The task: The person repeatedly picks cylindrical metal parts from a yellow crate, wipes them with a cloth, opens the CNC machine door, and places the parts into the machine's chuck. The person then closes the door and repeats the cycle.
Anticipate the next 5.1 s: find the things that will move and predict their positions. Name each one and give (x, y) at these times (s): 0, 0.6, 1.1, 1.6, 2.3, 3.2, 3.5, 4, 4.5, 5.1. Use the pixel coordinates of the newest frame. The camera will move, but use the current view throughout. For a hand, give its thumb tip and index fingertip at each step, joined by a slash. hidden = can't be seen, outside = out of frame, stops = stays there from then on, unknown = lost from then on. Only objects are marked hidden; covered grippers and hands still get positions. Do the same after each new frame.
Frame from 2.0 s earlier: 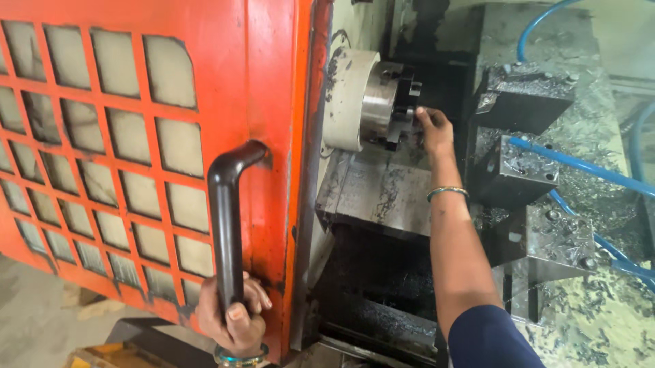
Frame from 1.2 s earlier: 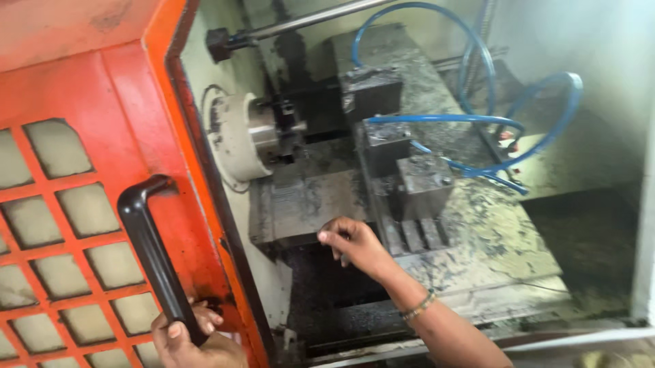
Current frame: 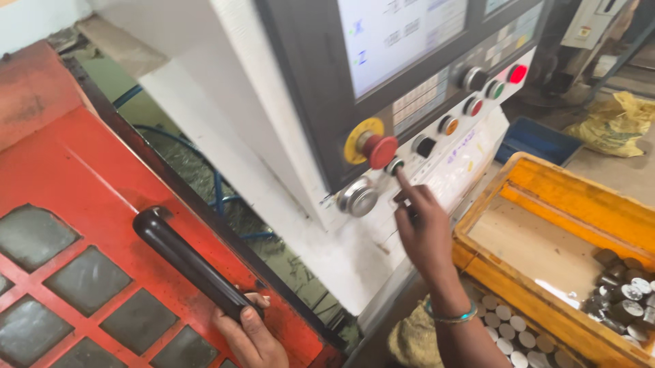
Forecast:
orange sliding machine door: (123, 256) (134, 248) outside stops
shiny machined metal cylinder: (411, 212) (395, 251) outside outside outside outside outside outside outside outside
left hand: (240, 309)/(233, 293) (273, 295)/(252, 272) outside outside outside outside outside outside outside outside
right hand: (400, 208)/(397, 169) (395, 257)/(384, 220) (335, 366)/(318, 342) outside outside outside outside outside outside outside

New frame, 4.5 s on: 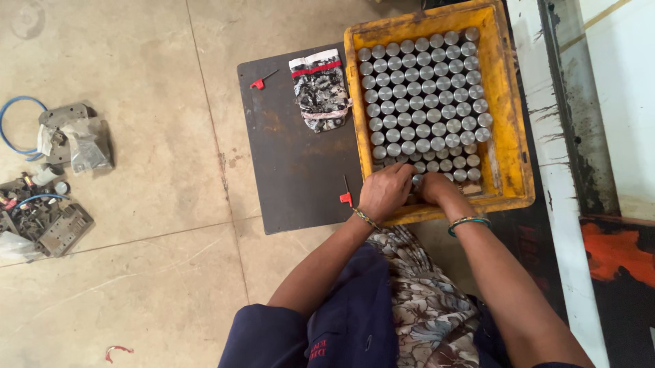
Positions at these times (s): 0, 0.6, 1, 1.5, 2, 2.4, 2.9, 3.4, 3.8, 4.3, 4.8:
left hand: (409, 177)/(409, 174) (407, 176)/(409, 174) (407, 177)/(408, 175) (407, 177)/(408, 175) (404, 175)/(406, 172) (432, 158)/(433, 150) (546, 268)/(547, 263) outside outside outside outside
right hand: (416, 192)/(423, 190) (418, 188)/(420, 186) (414, 191)/(418, 188) (414, 194)/(422, 188) (422, 180)/(422, 180) (451, 200)/(457, 192) outside/(605, 365) outside outside outside outside

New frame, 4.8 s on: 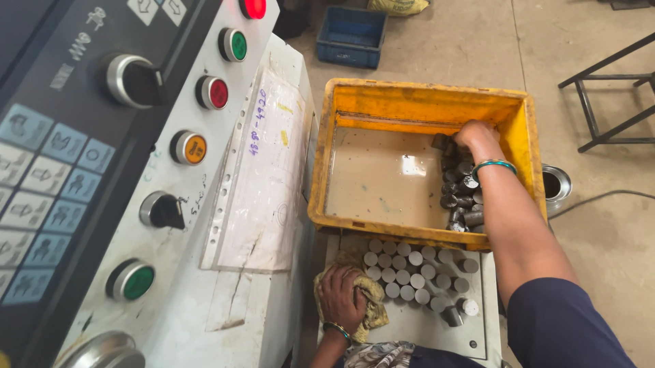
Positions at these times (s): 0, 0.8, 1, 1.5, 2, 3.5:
small steel cylinder: hidden (398, 141) (398, 141) (394, 144) (414, 152) hidden
small steel cylinder: hidden (420, 167) (419, 167) (403, 183) stops
left hand: (359, 291)/(356, 271) (359, 290)/(357, 272) (358, 290)/(357, 272) (358, 292)/(357, 273) (360, 292)/(358, 273) (330, 283)/(325, 283)
right hand: (454, 135)/(466, 132) (436, 148)/(440, 146) (423, 160)/(436, 161) (409, 155)/(399, 143) (418, 161)/(410, 147) (418, 166)/(420, 147)

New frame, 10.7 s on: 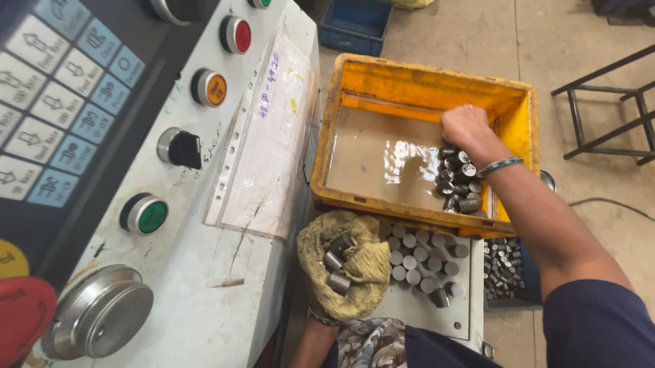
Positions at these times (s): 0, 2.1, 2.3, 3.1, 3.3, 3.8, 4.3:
yellow wiping cloth: hidden hidden hidden (349, 315) (363, 348) (371, 360) (338, 363)
handful of metal cylinders: hidden hidden hidden hidden (348, 353) outside hidden
small steel cylinder: hidden (406, 148) (390, 183) (370, 319) (365, 350) hidden hidden
right hand: (447, 133)/(449, 130) (405, 162)/(406, 148) (394, 201)/(384, 177) (376, 296)/(358, 288) (359, 312)/(339, 309) (341, 333)/(325, 321) outside/(321, 365)

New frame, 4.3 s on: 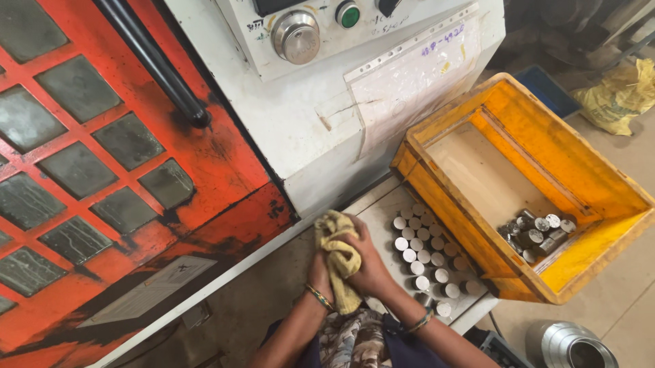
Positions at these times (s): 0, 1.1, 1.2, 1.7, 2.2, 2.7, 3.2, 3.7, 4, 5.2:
yellow wiping cloth: (340, 256) (338, 231) (332, 234) (334, 236) (342, 235) (347, 252) (339, 246) (336, 255) (339, 238) (312, 223)
handful of metal cylinders: hidden hidden hidden hidden (345, 229) (347, 251) (340, 243) (337, 251) (334, 249) (394, 271)
left hand: (330, 237)/(348, 234) (322, 207)/(332, 201) (318, 208)/(334, 202) (329, 215)/(347, 212) (329, 225)/(342, 218) (337, 235)/(348, 225) (326, 239)/(337, 230) (323, 235)/(335, 226) (315, 228)/(325, 217) (294, 220)/(301, 209)
right hand: (334, 258)/(338, 231) (346, 235)/(351, 214) (340, 240)/(350, 214) (339, 241)/(340, 225) (354, 219)/(355, 197) (356, 209)/(351, 209) (370, 217)/(361, 189) (352, 227)/(348, 211) (397, 206)/(395, 201) (404, 255)/(394, 251)

